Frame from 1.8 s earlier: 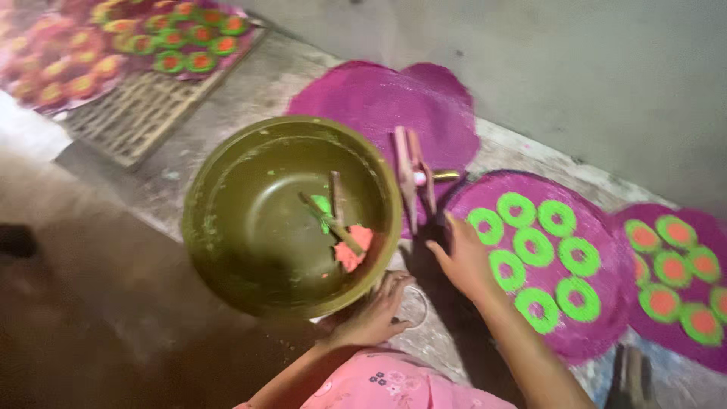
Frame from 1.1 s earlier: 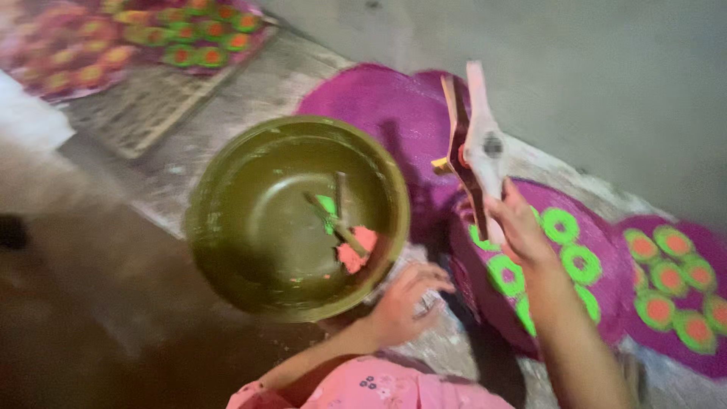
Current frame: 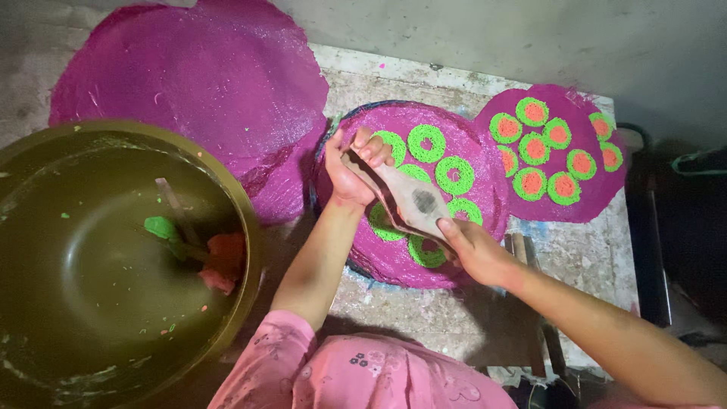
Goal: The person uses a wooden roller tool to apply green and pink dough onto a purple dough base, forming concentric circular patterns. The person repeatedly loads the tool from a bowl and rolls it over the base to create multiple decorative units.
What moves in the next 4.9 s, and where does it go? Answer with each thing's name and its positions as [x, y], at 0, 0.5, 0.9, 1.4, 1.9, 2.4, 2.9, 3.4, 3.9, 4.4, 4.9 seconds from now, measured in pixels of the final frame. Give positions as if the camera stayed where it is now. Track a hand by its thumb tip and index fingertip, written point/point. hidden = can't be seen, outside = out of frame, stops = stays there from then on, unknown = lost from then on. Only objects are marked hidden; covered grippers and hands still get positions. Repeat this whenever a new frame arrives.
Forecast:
wooden dough press with pink residue: [411, 204] [398, 161] [374, 157] [406, 128] [409, 123] [427, 152] [438, 157] [457, 224] [461, 243] [357, 316] outside
left hand: [340, 130]/[356, 150] [313, 85]/[331, 98] [292, 84]/[309, 102] [322, 49]/[339, 62] [332, 47]/[349, 68] [358, 82]/[369, 94] [366, 83]/[379, 103] [394, 152]/[399, 168] [403, 163]/[409, 185] [380, 349]/[403, 320] outside
right hand: [446, 218]/[449, 250] [437, 175]/[430, 213] [407, 168]/[413, 197] [445, 139]/[439, 176] [439, 134]/[445, 163] [464, 165]/[467, 200] [466, 170]/[466, 187] [491, 241]/[493, 274] [489, 258]/[483, 258] [435, 377]/[445, 310] outside

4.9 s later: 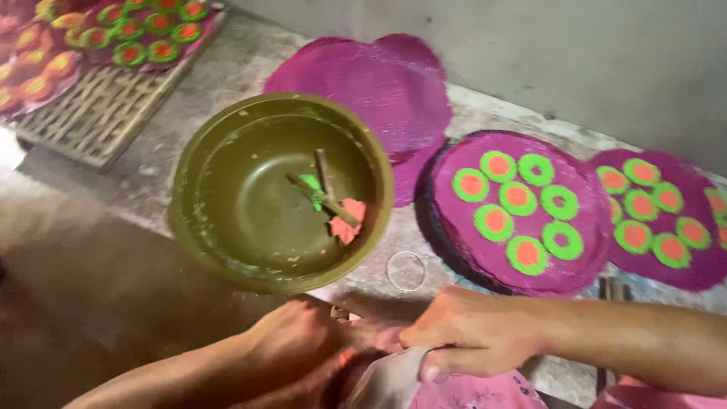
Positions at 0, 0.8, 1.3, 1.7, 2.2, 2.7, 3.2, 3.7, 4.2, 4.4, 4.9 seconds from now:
wooden dough press with pink residue: [369, 369] [181, 217] [180, 211] [184, 212] [180, 213] [247, 234] [247, 225] [274, 208] [273, 195] [283, 197] [287, 186]
wooden spatula with pink dough: [325, 178] [325, 178] [325, 178] [325, 184] [368, 183] [362, 210] [362, 239] [334, 218] [293, 213] [295, 212] [292, 205]
wooden spatula with green dough: [326, 201] [303, 191] [301, 171] [364, 165] stops
left hand: [355, 371]/[377, 354] [214, 239]/[206, 227] [211, 225]/[193, 210] [214, 225]/[190, 208] [208, 220]/[180, 202] [261, 243]/[239, 228] [263, 238]/[242, 221] [280, 238]/[259, 203] [282, 221]/[279, 203] [296, 225]/[291, 194] [294, 215]/[283, 181]
right hand: [431, 380]/[427, 360] [319, 213]/[333, 202] [320, 170]/[326, 166] [330, 197]/[336, 194] [361, 187]/[360, 182] [376, 214]/[369, 208] [376, 256]/[374, 252] [358, 212]/[349, 213] [350, 221]/[324, 196] [333, 251]/[316, 209] [324, 258]/[309, 207]

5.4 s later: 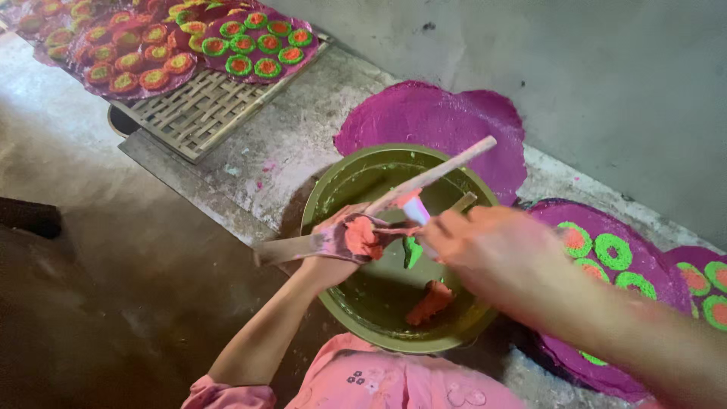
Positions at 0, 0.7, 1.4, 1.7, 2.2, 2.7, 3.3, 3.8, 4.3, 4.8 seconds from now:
wooden dough press with pink residue: [371, 220] [383, 226] [362, 190] [374, 208] [416, 309] [413, 320] outside outside outside [676, 385]
purple mat with eight dough rings: [600, 267] [600, 267] [600, 267] [600, 267] [600, 267] [600, 267] [600, 267] [608, 307] [580, 305] [603, 305]
round tray stacked with purple mats: [595, 284] [595, 284] [595, 284] [595, 284] [595, 284] [595, 284] [595, 284] [590, 306] [572, 305] [592, 307]
wooden spatula with pink dough: [400, 232] [392, 248] [407, 272] [463, 300] [467, 244] stops
left hand: [374, 248]/[374, 224] [383, 255]/[386, 226] [360, 214]/[350, 180] [367, 248]/[372, 228] [410, 328]/[409, 300] [406, 340]/[416, 310] [534, 380]/[543, 368] [536, 330]/[493, 282] [516, 243]/[509, 216] [622, 275]/[672, 274]
right hand: [461, 260]/[447, 239] [423, 314]/[419, 257] [423, 290]/[408, 261] [466, 300]/[469, 275] [480, 335]/[470, 268] [450, 378]/[445, 275] outside/[691, 401] outside outside outside

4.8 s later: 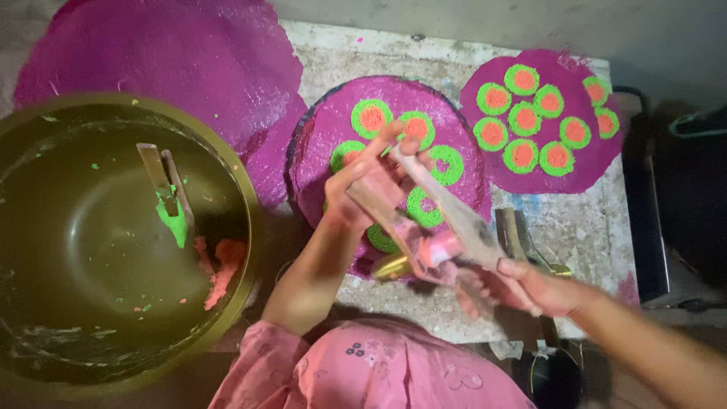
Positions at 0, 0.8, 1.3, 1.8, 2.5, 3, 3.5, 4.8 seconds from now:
wooden dough press with pink residue: [443, 239] [418, 216] [460, 201] [461, 192] [494, 147] [483, 141] [553, 251] [456, 312]
left hand: [355, 162]/[400, 132] [340, 138]/[353, 141] [367, 124]/[405, 107] [396, 103]/[414, 112] [431, 55]/[448, 55] [423, 48]/[441, 58] [315, 163]/[323, 145] [330, 201]/[330, 170]
right hand: [497, 263]/[454, 281] [458, 235]/[452, 270] [522, 231]/[474, 240] [500, 215]/[487, 244] [536, 171]/[512, 203] [510, 166]/[495, 186] [527, 311]/[515, 266] [460, 133]/[467, 118]

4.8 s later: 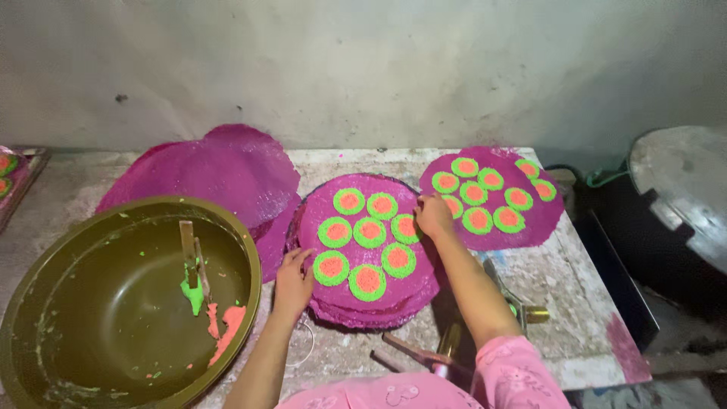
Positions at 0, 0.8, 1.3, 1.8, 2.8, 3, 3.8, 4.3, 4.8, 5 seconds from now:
wooden dough press with green residue: [511, 304] [511, 304] [511, 304] [511, 304] [517, 285] [500, 257] [365, 261] [352, 266] [341, 258] [356, 268]
purple mat with eight dough rings: [368, 241] [415, 235] [538, 252] [514, 242] stops
white plastic ring: [295, 343] [295, 343] hidden hidden [296, 314] [321, 277] [339, 281] stops
left hand: [315, 260]/[314, 236] [363, 228]/[368, 193] [503, 221]/[520, 193] [361, 231]/[365, 210] [296, 344]/[294, 338] [317, 304]/[319, 298] [283, 221]/[303, 229] [282, 231]/[298, 241] [265, 219]/[283, 231] [288, 233]/[307, 237]
right hand: [408, 200]/[412, 191] [491, 201]/[490, 197] [625, 236]/[626, 231] [509, 341]/[553, 301] [536, 333]/[528, 320] [525, 324]/[499, 306] [399, 260]/[419, 299] [378, 265]/[408, 293] [361, 262]/[370, 268] [391, 273]/[410, 294]

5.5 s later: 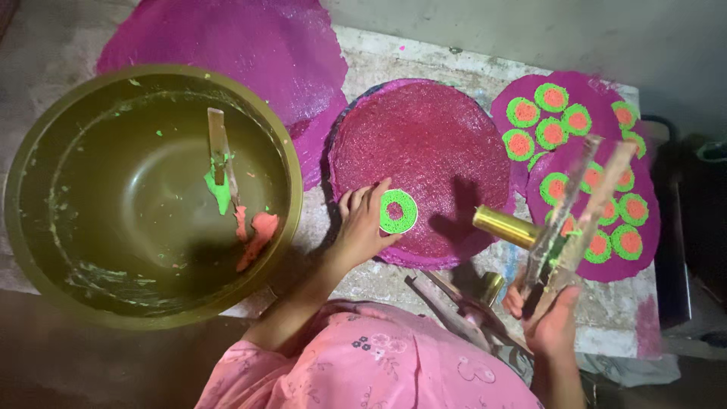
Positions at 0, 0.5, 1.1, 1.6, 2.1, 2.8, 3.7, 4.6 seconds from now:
wooden dough press with green residue: [562, 239] [568, 238] [338, 328] [219, 317] [133, 199] [67, 208] [67, 205] [82, 182]
white plastic ring: [395, 211] [392, 165] [371, 156] stops
wooden spatula with green dough: [217, 145] [217, 145] [217, 145] [217, 145] [213, 133] [260, 171] [268, 186] [190, 192]
left hand: [402, 237]/[386, 179] [407, 202]/[383, 133] [314, 351]/[338, 309] [167, 318]/[183, 286] [138, 245]/[156, 244] [76, 227]/[52, 209] [81, 224]/[49, 197] [106, 205]/[64, 163]
right hand: [584, 290]/[520, 277] [577, 288]/[520, 270] [391, 336]/[367, 267] [315, 359]/[323, 342] [205, 154]/[176, 128] [254, 175]/[256, 168] [260, 201]/[269, 198] [213, 218]/[145, 190]

